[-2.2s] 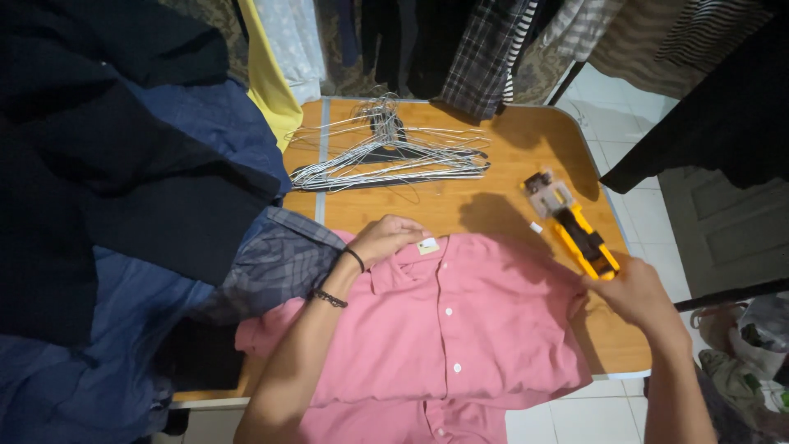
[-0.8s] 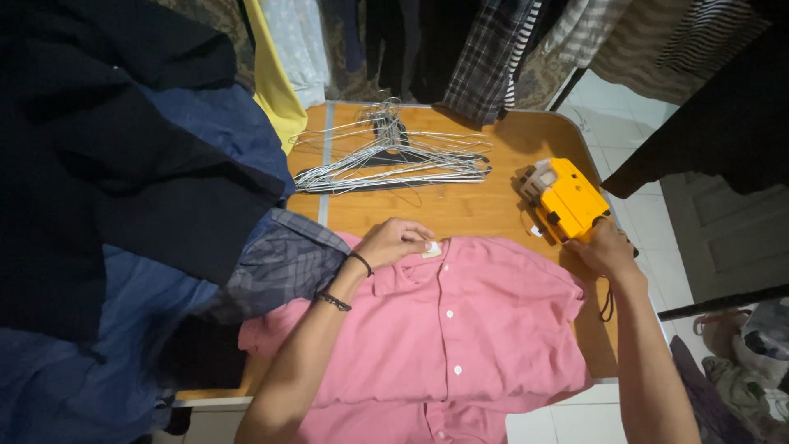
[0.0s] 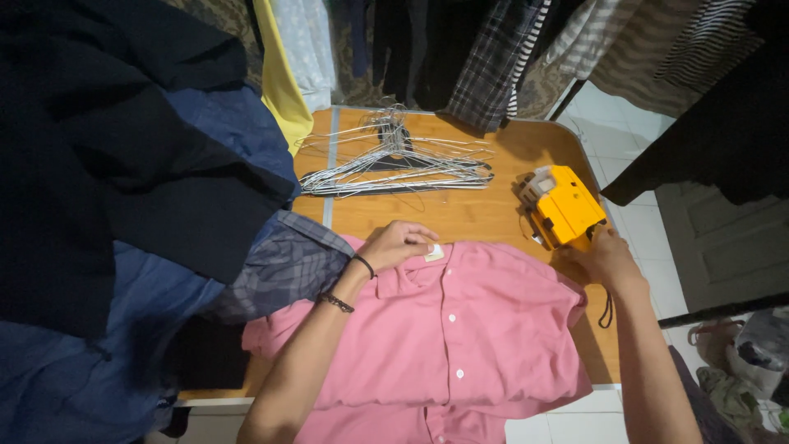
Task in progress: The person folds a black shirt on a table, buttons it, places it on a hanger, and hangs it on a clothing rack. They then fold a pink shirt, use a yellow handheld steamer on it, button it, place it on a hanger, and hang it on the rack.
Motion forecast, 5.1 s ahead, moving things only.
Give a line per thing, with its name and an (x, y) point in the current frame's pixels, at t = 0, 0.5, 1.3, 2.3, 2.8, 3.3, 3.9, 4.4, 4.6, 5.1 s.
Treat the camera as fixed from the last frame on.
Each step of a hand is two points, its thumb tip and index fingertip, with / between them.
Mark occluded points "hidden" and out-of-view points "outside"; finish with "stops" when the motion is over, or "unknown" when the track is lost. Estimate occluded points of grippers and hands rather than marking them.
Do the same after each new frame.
left hand: (429, 250)/(435, 240) (435, 248)/(442, 236) (416, 252)/(412, 235) (439, 274)/(440, 266) (443, 279)/(442, 271) (446, 278)/(443, 270) (444, 272)/(445, 268) stops
right hand: (562, 252)/(595, 234) (456, 228)/(455, 235) (476, 255)/(479, 252) (447, 277)/(453, 281) (451, 276)/(452, 281) (453, 273)/(454, 285) (451, 272)/(449, 277) (452, 272)/(451, 283) stops

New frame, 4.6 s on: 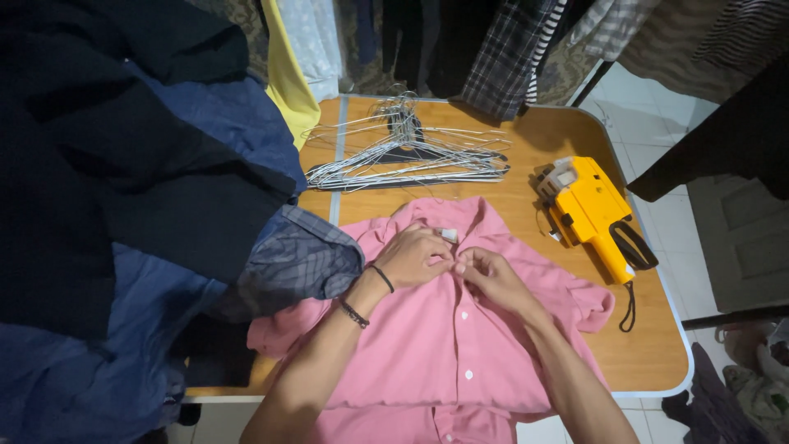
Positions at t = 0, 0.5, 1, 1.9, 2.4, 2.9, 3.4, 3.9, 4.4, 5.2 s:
left hand: (451, 265)/(447, 257) (450, 264)/(449, 259) (448, 266)/(450, 259) (418, 269)/(409, 270) (414, 214)/(412, 209) (414, 221)/(416, 217) (412, 221)/(415, 220) (397, 207)/(388, 180) (374, 186)/(351, 163) (355, 182)/(362, 172)
right hand: (458, 266)/(458, 273) (460, 266)/(461, 276) (458, 265)/(459, 272) (481, 255)/(487, 254) (475, 244)/(484, 251) (448, 185)/(462, 177) (451, 177)/(441, 176) (469, 191)/(458, 190) (473, 194)/(464, 192) (471, 195)/(461, 199)

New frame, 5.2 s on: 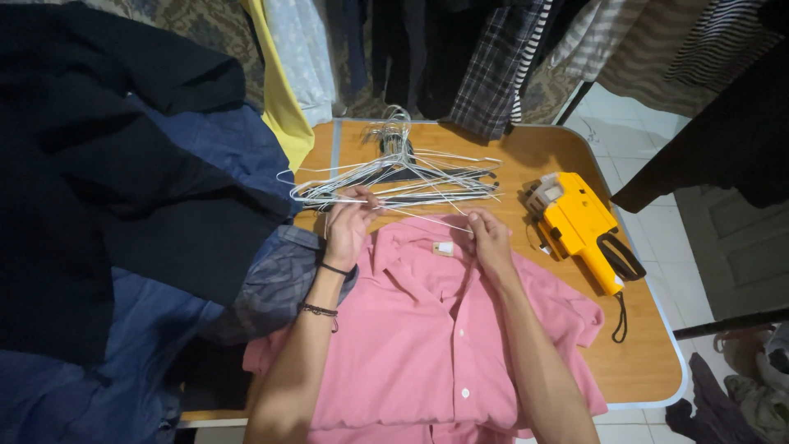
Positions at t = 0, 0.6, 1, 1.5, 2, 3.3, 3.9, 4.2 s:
white wire hanger: (386, 190) (380, 199) (385, 198) (382, 204) (381, 223) (385, 231) stops
white wire hanger: (402, 186) (398, 193) (407, 191) (421, 201) (432, 203) (450, 202) (448, 203) (456, 203)
left hand: (357, 203)/(364, 193) (363, 217)/(365, 212) (337, 198)/(357, 212) (333, 208)/(338, 217) (327, 220)/(331, 213) (348, 211)/(355, 198) (358, 218)/(362, 205) (361, 216)/(369, 210)
right hand: (471, 215)/(461, 218) (469, 219)/(457, 220) (488, 209)/(477, 207) (520, 210)/(503, 214) (535, 210)/(520, 212) (558, 207)/(539, 210) (557, 206)/(539, 211) (570, 206)/(551, 210)

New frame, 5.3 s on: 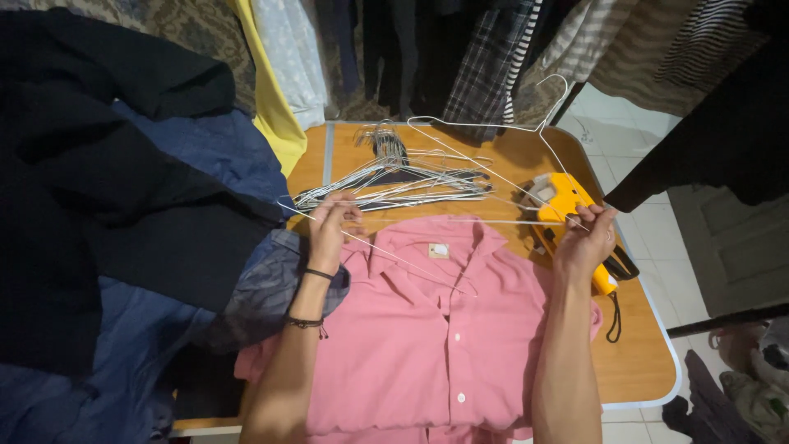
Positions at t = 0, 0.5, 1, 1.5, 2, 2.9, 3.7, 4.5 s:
white wire hanger: (382, 220) (354, 207) (329, 192) (334, 205) (336, 218) (358, 231) (368, 247) (367, 253)
white wire hanger: (518, 170) (515, 171) (408, 102) (402, 113) (398, 138) (417, 160) (411, 169) (407, 175)
left hand: (344, 204)/(353, 199) (311, 179)/(315, 176) (288, 155)/(291, 147) (291, 168)/(292, 160) (289, 186)/(293, 180) (278, 188)/(298, 173) (298, 198)/(310, 204) (303, 204)/(307, 207)
right hand: (619, 213)/(597, 211) (606, 212)/(585, 209) (552, 204)/(532, 202) (479, 185)/(471, 193) (492, 183)/(499, 188) (510, 164)/(503, 171) (489, 189)/(480, 188) (478, 178)/(473, 181)

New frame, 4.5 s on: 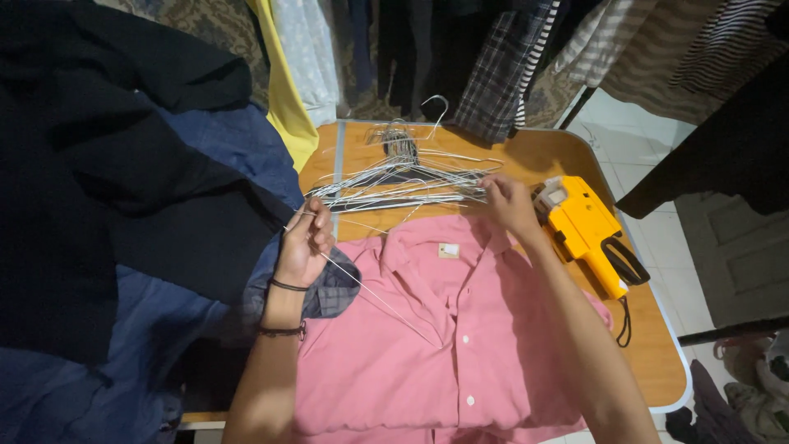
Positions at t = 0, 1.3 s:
white wire hanger: (374, 255) (408, 260)
left hand: (310, 205)/(314, 208) (342, 224)/(338, 221)
right hand: (488, 181)/(482, 184) (438, 228)/(420, 231)

